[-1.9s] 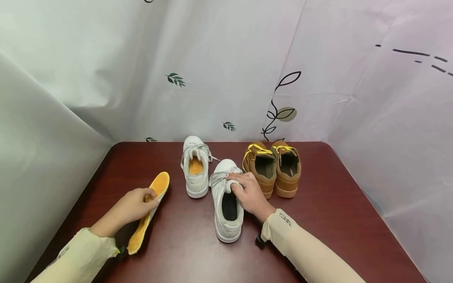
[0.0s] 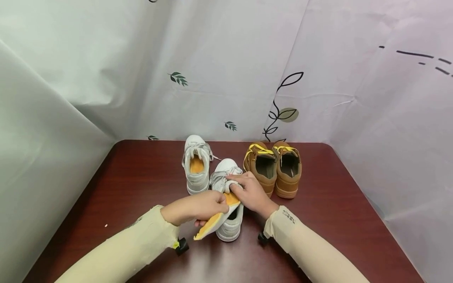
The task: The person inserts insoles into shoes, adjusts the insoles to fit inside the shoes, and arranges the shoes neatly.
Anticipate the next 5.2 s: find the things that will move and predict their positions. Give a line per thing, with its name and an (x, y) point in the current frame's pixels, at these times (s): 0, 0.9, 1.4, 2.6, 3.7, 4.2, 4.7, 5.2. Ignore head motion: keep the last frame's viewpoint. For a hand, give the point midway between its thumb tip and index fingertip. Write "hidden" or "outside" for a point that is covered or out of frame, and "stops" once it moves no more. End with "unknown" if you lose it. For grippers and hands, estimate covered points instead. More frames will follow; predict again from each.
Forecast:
orange fleece insole: (218, 218) (227, 226) (229, 218) (231, 215) (231, 206) (235, 206) (234, 203) (230, 206)
left hand: (218, 216) (226, 219) (226, 210) (226, 215) (224, 224) (227, 210) (229, 214) (234, 224)

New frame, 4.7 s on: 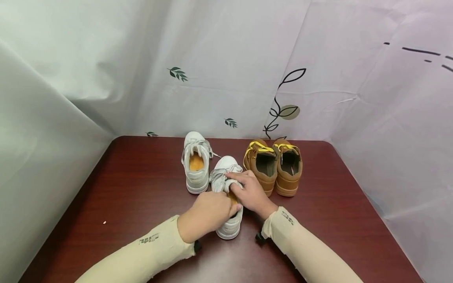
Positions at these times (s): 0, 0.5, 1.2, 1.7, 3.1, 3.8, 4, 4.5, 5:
orange fleece insole: (234, 203) (231, 205) (231, 206) (170, 168) stops
white sneaker: (227, 190) (227, 194) (226, 195) (225, 196) (229, 193) (196, 155) (183, 147) (165, 148) (166, 156)
left hand: (229, 213) (234, 222) (232, 218) (210, 198) (210, 196) (169, 160) (156, 154) (142, 154) (148, 157)
right hand: (225, 180) (225, 179) (225, 180) (226, 188) (223, 246) (193, 210) (181, 203) (165, 193) (167, 195)

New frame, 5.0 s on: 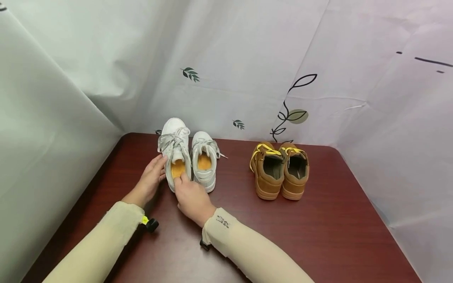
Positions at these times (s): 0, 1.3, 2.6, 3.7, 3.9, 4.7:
white sneaker: (176, 154) (181, 160) (179, 155) (180, 157) (180, 156) (189, 157)
white sneaker: (205, 162) (205, 162) (210, 162) (209, 158) (208, 158) (216, 160)
brown shoe with yellow laces: (268, 171) (268, 171) (268, 170) (267, 170) (267, 170) (258, 169)
brown shoe with yellow laces: (295, 171) (295, 171) (295, 170) (295, 170) (294, 170) (284, 169)
left hand: (158, 155) (165, 155) (193, 152) (193, 151) (192, 153) (204, 154)
right hand: (175, 193) (201, 178) (278, 157) (278, 156) (278, 157) (268, 156)

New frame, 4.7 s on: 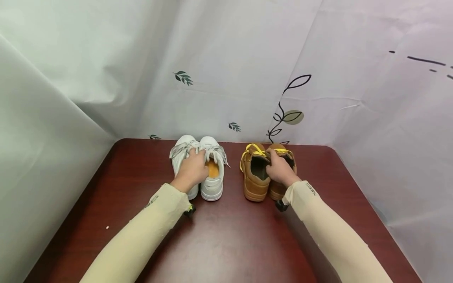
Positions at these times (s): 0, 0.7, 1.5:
white sneaker: (185, 163) (196, 163) (195, 163)
white sneaker: (212, 168) (222, 168) (222, 169)
brown shoe with yellow laces: (256, 172) (246, 171) (246, 171)
brown shoe with yellow laces: (282, 171) (271, 171) (271, 172)
left hand: (200, 159) (211, 160) (212, 160)
right hand: (265, 158) (255, 156) (255, 155)

